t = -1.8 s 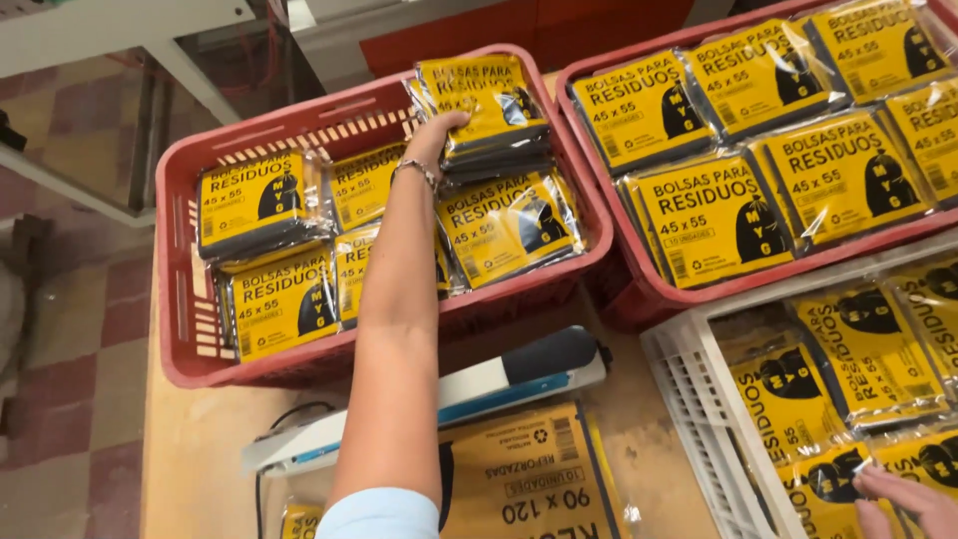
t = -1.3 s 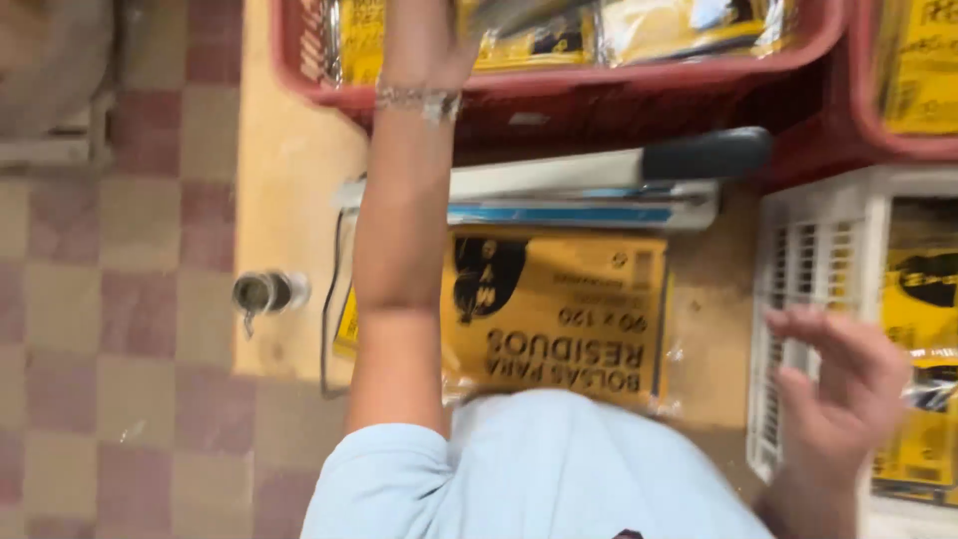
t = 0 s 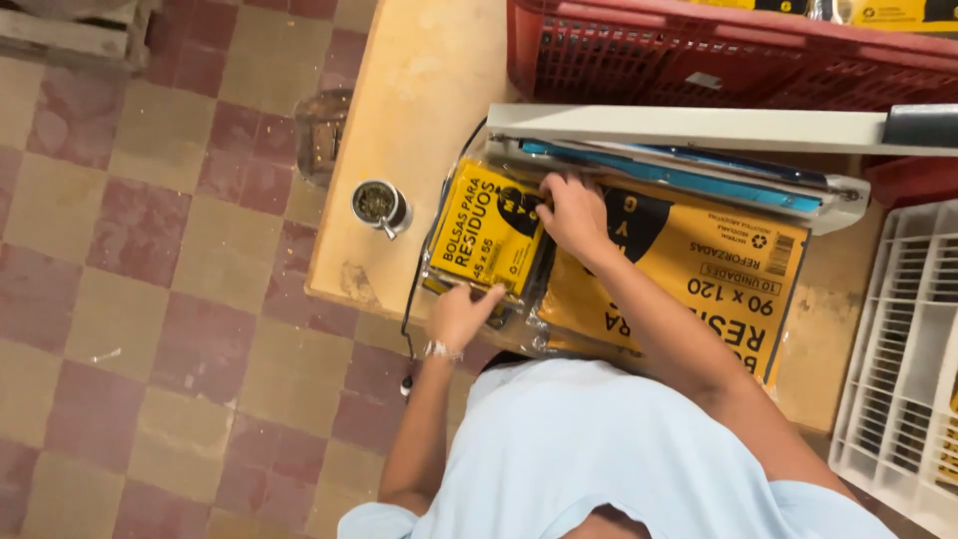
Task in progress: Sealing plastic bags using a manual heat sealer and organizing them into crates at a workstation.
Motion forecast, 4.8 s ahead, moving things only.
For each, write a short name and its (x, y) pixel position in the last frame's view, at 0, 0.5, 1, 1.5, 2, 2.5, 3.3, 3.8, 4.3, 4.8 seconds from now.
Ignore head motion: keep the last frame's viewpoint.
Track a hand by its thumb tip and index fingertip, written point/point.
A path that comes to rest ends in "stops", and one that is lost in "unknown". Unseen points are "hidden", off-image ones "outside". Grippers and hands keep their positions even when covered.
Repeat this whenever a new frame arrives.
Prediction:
yellow 45x55 bag packet: hidden (538, 225) (663, 315) (703, 311) (703, 311) (703, 311) (708, 303) (732, 278) (738, 233) (731, 231)
yellow 45x55 bag packet: hidden (468, 213) (515, 240) (661, 290) (627, 263) (600, 218) (591, 208) (599, 206) stops
left hand: (509, 287)/(478, 303) (458, 231)/(454, 234) (500, 200)/(493, 191) (622, 285)/(621, 287) (591, 209)/(597, 203) (552, 161)/(544, 165) (552, 158)/(544, 162) (663, 243)/(650, 237) (732, 246)/(718, 227) (723, 267)/(736, 209)
right hand: (538, 207)/(544, 190) (581, 213)/(583, 209) (725, 288)/(752, 273) (725, 324)/(733, 264) (698, 219)/(702, 219) (681, 178)/(693, 174) (762, 266)/(773, 265) (790, 242)/(798, 245) (784, 196)/(803, 193) (741, 199)/(743, 181)

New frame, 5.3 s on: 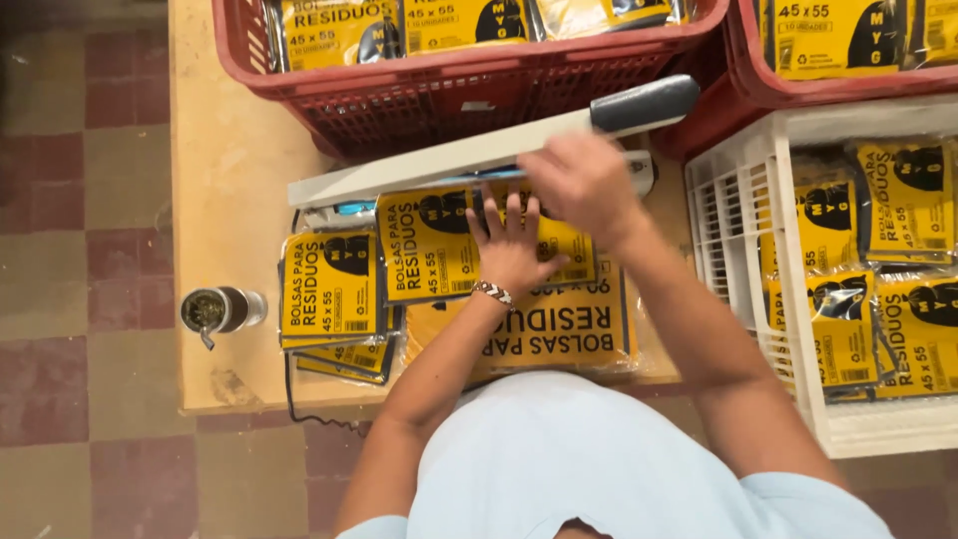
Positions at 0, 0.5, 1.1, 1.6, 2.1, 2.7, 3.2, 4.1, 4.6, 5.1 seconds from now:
yellow 45x55 bag packet: (546, 240) (540, 234) (535, 231) (535, 231) (535, 231) (535, 231) (535, 231) (535, 231) (531, 239) (615, 323)
yellow 45x55 bag packet: (428, 243) (428, 243) (428, 243) (428, 243) (428, 243) (428, 243) (428, 243) (428, 243) (431, 245) (534, 265)
heat sealer with lever arm: (482, 154) (462, 176) (456, 176) (475, 178) (465, 174) (473, 171) (474, 172) (474, 160) stops
mate cup with metal straw: (220, 310) (220, 310) (220, 310) (210, 304) (216, 415) (159, 428) (178, 388) (213, 161) stops
left hand: (563, 262)/(533, 201) (575, 264)/(558, 215) (410, 319)/(388, 304) (241, 298)/(181, 295) (227, 462)/(158, 367) (189, 461)/(99, 378) (204, 424)/(153, 335) (247, 159)/(179, 154) (417, 250)/(369, 237) (503, 311)/(502, 308)
right hand: (527, 174)/(524, 169) (541, 144)/(548, 138) (517, 151)/(545, 132) (535, 150)/(564, 134) (535, 153)/(560, 162) (534, 150)/(564, 150) (538, 149)/(566, 143) (540, 185)/(552, 187) (541, 237)/(568, 225) (670, 322)/(664, 279)

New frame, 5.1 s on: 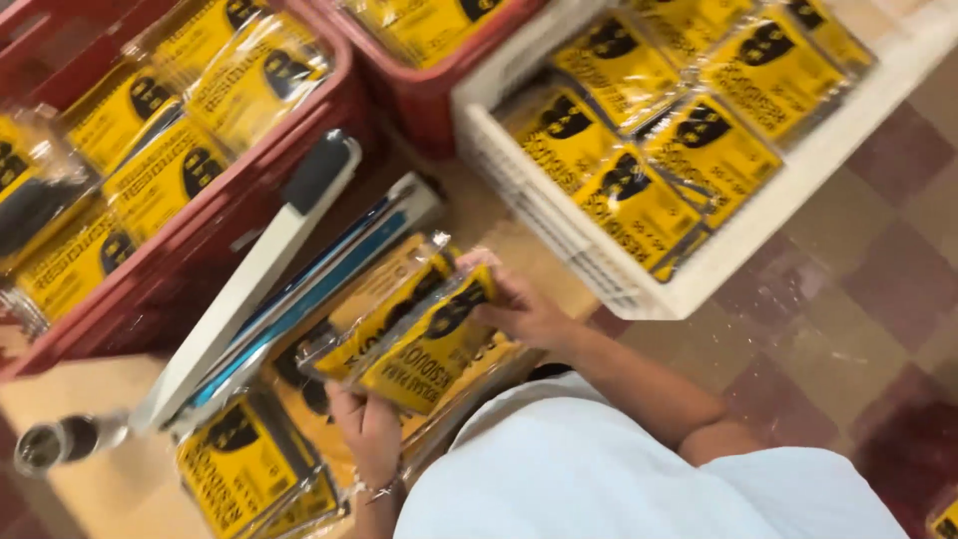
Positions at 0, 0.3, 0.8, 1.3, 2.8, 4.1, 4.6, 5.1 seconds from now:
stack of yellow bag packets: (251, 472) (251, 472) (251, 472) (278, 462) (255, 473) stops
yellow 45x55 bag packet: (431, 341) (531, 252) (717, 160) hidden hidden hidden hidden hidden
yellow 45x55 bag packet: (374, 326) (507, 233) (709, 166) hidden hidden hidden hidden hidden
yellow 45x55 bag packet: hidden hidden hidden (230, 458) (344, 434) (437, 319) stops
yellow 45x55 bag packet: hidden hidden hidden hidden (336, 445) (376, 419) stops
left hand: (378, 380)/(376, 378) (428, 330)/(457, 302) (428, 379)/(432, 370) (219, 471)/(190, 503) (243, 488)/(249, 457) (321, 395)/(324, 406) (326, 399)/(323, 400) (323, 408)/(330, 417)
right hand: (474, 307)/(451, 275) (571, 236)/(564, 214) (724, 164)/(734, 119) (527, 235)/(522, 192) (376, 394)/(372, 400) (349, 375)/(339, 367) (339, 379)/(338, 375) (342, 380)/(336, 381)

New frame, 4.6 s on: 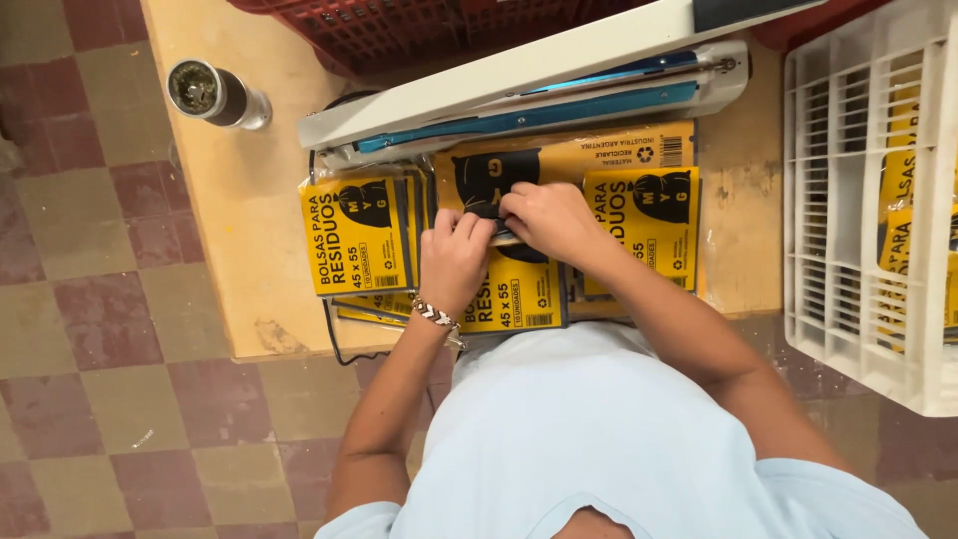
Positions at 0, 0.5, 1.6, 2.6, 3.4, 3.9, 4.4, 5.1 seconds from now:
yellow 45x55 bag packet: (641, 229) (641, 229) (641, 229) (641, 229) (641, 229) (641, 229) (609, 179) (589, 161)
yellow 45x55 bag packet: (509, 280) (510, 279) (510, 275) (504, 268) (484, 189) (479, 179) (473, 181) (460, 180)
left hand: (489, 233)/(488, 232) (498, 246)/(494, 257) (498, 244)/(491, 259) (475, 231)/(453, 193) (413, 147)/(411, 149) (406, 139)/(396, 148) (560, 203)/(540, 179) (533, 200)/(513, 153)
right hand: (508, 222)/(511, 217) (508, 223)/(506, 221) (494, 231)/(496, 225) (531, 213)/(511, 188) (535, 114)/(541, 107) (611, 191)/(624, 191) (569, 216)/(587, 162) (548, 200)/(560, 143)

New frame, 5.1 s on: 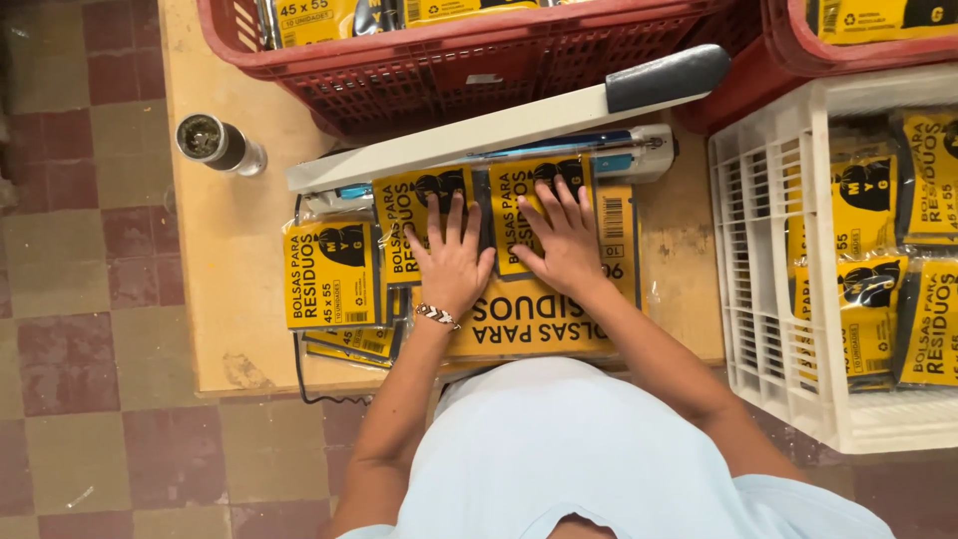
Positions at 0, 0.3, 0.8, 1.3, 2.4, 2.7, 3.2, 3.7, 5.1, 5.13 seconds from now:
yellow 45x55 bag packet: (543, 216) (542, 215) (539, 217) (539, 217) (539, 217) (539, 217) (539, 217) (539, 217) (526, 205) (524, 205)
yellow 45x55 bag packet: (428, 225) (427, 225) (426, 230) (423, 229) (423, 231) (425, 226) (425, 234) (427, 234) (400, 260) (397, 262)
heat sealer with lever arm: (494, 132) (494, 132) (494, 132) (477, 150) (476, 170) (481, 171) (483, 172) (483, 167) (521, 95) (521, 95)
left hand: (494, 246)/(477, 205) (502, 252)/(482, 207) (535, 284)/(507, 218) (533, 285)/(511, 217) (530, 281)/(507, 217) (456, 238)/(428, 211) (394, 221)/(376, 218) (391, 230)/(371, 218) (375, 275)/(375, 259) (373, 279)/(372, 262)
right hand: (507, 247)/(517, 198) (509, 246)/(517, 197) (519, 215)/(525, 179) (544, 117)/(577, 117) (529, 133)/(565, 123) (526, 135)/(568, 122) (527, 136)/(568, 121) (524, 137)/(567, 122) (535, 201)/(571, 182) (537, 207)/(568, 183)

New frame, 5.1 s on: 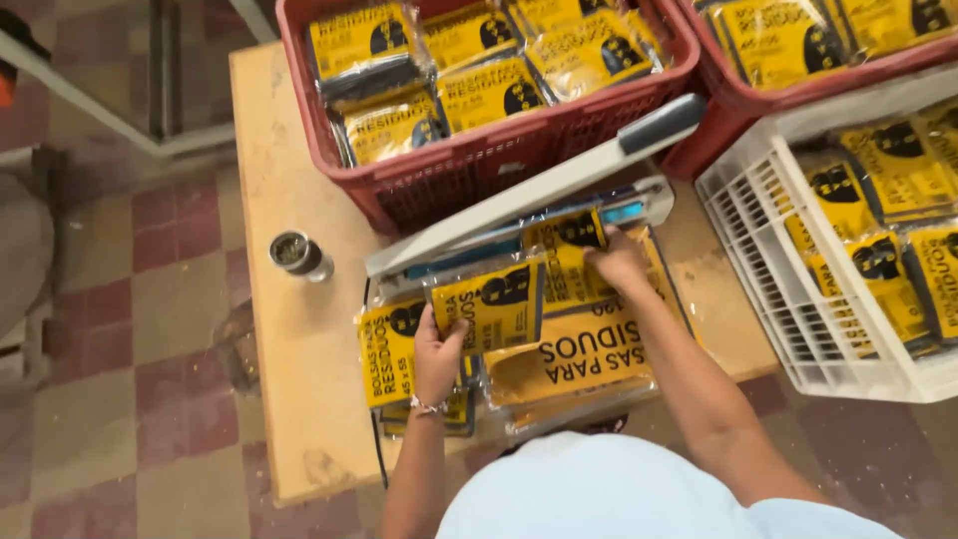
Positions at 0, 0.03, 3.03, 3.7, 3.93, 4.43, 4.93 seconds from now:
black smartphone: hidden hidden hidden outside outside outside (710, 451)
left hand: (466, 325)/(464, 311) (466, 328)/(464, 313) outside outside outside outside (709, 485)/(664, 429)

